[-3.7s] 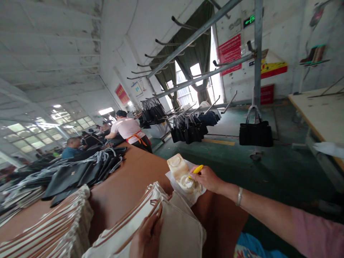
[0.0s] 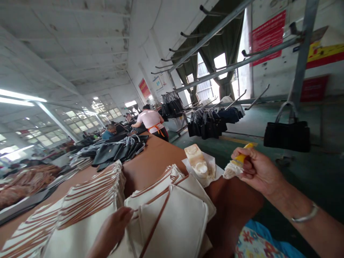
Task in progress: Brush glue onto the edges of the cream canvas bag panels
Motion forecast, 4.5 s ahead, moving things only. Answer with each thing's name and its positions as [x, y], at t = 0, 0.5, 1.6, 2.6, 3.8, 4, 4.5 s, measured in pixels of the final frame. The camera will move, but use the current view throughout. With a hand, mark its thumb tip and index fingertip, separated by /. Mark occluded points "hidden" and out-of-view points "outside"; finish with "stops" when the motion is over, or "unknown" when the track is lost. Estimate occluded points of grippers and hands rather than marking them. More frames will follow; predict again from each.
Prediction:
yellow-handled glue brush: [238, 161] [210, 177] [204, 168] [210, 182] [214, 178] [214, 176] [225, 167]
cream canvas panel with brown trim: [173, 226] [180, 223] [201, 232] [195, 253] [103, 219] [115, 206] [115, 206]
cream canvas panel with brown trim: hidden hidden [170, 209] [170, 209] [170, 209] [170, 209] [190, 201]
left hand: [136, 209]/[133, 219] [173, 196]/[173, 199] [195, 219]/[197, 221] [183, 253]/outside [108, 197]/[104, 196] [157, 188]/[156, 185] [186, 180]/[183, 182]
right hand: [237, 151]/[239, 157] [210, 168]/[215, 173] [200, 163]/[202, 169] [207, 171]/[213, 179] [214, 167]/[216, 175] [212, 167]/[215, 174] [225, 160]/[226, 164]

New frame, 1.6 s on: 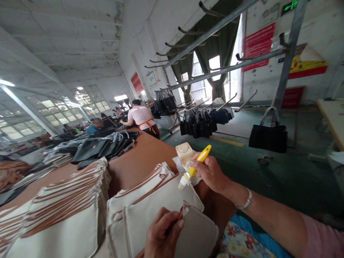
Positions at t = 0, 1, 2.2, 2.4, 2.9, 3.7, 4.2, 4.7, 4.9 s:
yellow-handled glue brush: [194, 168] [200, 181] [203, 177] [203, 175] [215, 166] [199, 166] [201, 172] [209, 175] [215, 173]
cream canvas panel with brown trim: [189, 237] outside [77, 222] [62, 247] stops
cream canvas panel with brown trim: [153, 211] [153, 211] [153, 211] [153, 211] [179, 201] [183, 210] [186, 219] [180, 224] [181, 225]
left hand: [183, 221]/[184, 222] [168, 256]/outside [86, 200]/[82, 198] [144, 189]/[143, 185] [175, 179]/[172, 181] [177, 194]/[180, 200] [178, 201]/[180, 203] [170, 205]/[170, 207] [173, 205]/[174, 204]
right hand: [190, 162]/[192, 168] [197, 171]/[203, 178] [204, 166]/[205, 174] [202, 166]/[205, 173] [215, 159]/[215, 164] [197, 168]/[195, 169] [200, 163]/[201, 170] [209, 166]/[210, 170] [215, 164]/[217, 168]

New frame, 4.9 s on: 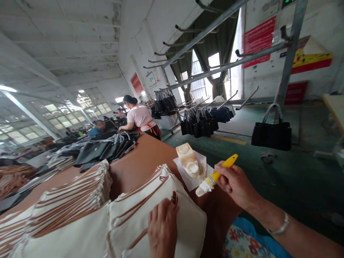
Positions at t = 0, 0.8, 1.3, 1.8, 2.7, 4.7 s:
yellow-handled glue brush: [216, 176] [223, 179] [222, 183] [210, 186] [187, 196] [217, 172]
cream canvas panel with brown trim: [182, 231] [184, 236] [176, 243] [177, 238] [185, 244] [178, 237]
left hand: [173, 210]/[174, 208] [169, 229]/[169, 225] [159, 232]/[158, 234] [167, 218]/[162, 222] [178, 225]/[179, 223] [135, 229]/[134, 226]
right hand: [216, 167]/[218, 171] [223, 169]/[226, 175] [223, 174]/[226, 180] [209, 176]/[212, 181] [184, 190]/[187, 195] [217, 163]/[223, 170]

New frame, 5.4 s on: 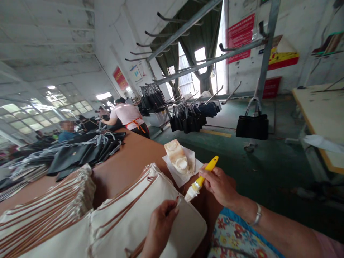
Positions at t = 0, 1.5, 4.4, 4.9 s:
yellow-handled glue brush: [200, 181] [192, 188] [201, 179] [217, 178]
cream canvas panel with brown trim: [178, 233] [192, 253] [70, 237] [66, 239]
cream canvas panel with brown trim: [137, 219] [137, 219] [137, 219] [156, 204]
left hand: [177, 206]/[179, 207] [185, 234]/[183, 239] [69, 210]/[67, 206] [151, 185]/[151, 181]
right hand: [200, 169]/[202, 175] [185, 178]/[189, 183] [200, 167]/[202, 176] [215, 166]/[217, 174]

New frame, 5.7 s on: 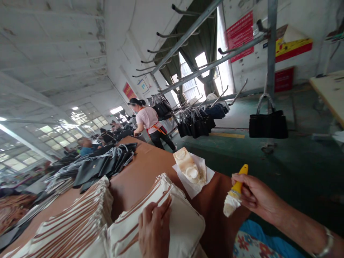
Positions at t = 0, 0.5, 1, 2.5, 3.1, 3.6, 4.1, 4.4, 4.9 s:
yellow-handled glue brush: [236, 191] [201, 163] [196, 168] [192, 184] [190, 201] [205, 184] [226, 169] [217, 179] [195, 185]
cream canvas panel with brown trim: [176, 228] [177, 217] [175, 221] [180, 257] outside [175, 252] [166, 245] [163, 242] [170, 240]
left hand: [166, 210]/[165, 208] [172, 197]/[170, 199] [168, 205]/[169, 209] [179, 234]/[181, 234] [182, 242]/[183, 244] unknown
right hand: [233, 177]/[237, 185] [198, 163]/[198, 165] [194, 171]/[193, 172] [188, 179]/[192, 186] [185, 188]/[193, 194] [203, 172]/[210, 180] [226, 158]/[231, 165] [216, 168]/[220, 174] [194, 176]/[198, 183]

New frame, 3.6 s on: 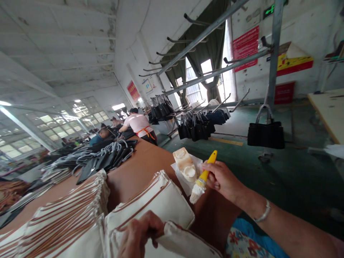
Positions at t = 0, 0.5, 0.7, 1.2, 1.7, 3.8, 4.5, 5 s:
yellow-handled glue brush: [203, 178] [223, 167] [214, 175] [193, 179] [185, 181] [202, 189] [205, 182] [206, 178]
cream canvas panel with brown trim: [171, 237] [163, 232] [159, 229] [166, 228] [180, 235] outside outside [81, 234]
right hand: [202, 166]/[208, 174] [223, 157]/[228, 164] [214, 165]/[217, 172] [193, 171]/[196, 178] [182, 176]/[186, 183] [196, 177]/[200, 184] unknown

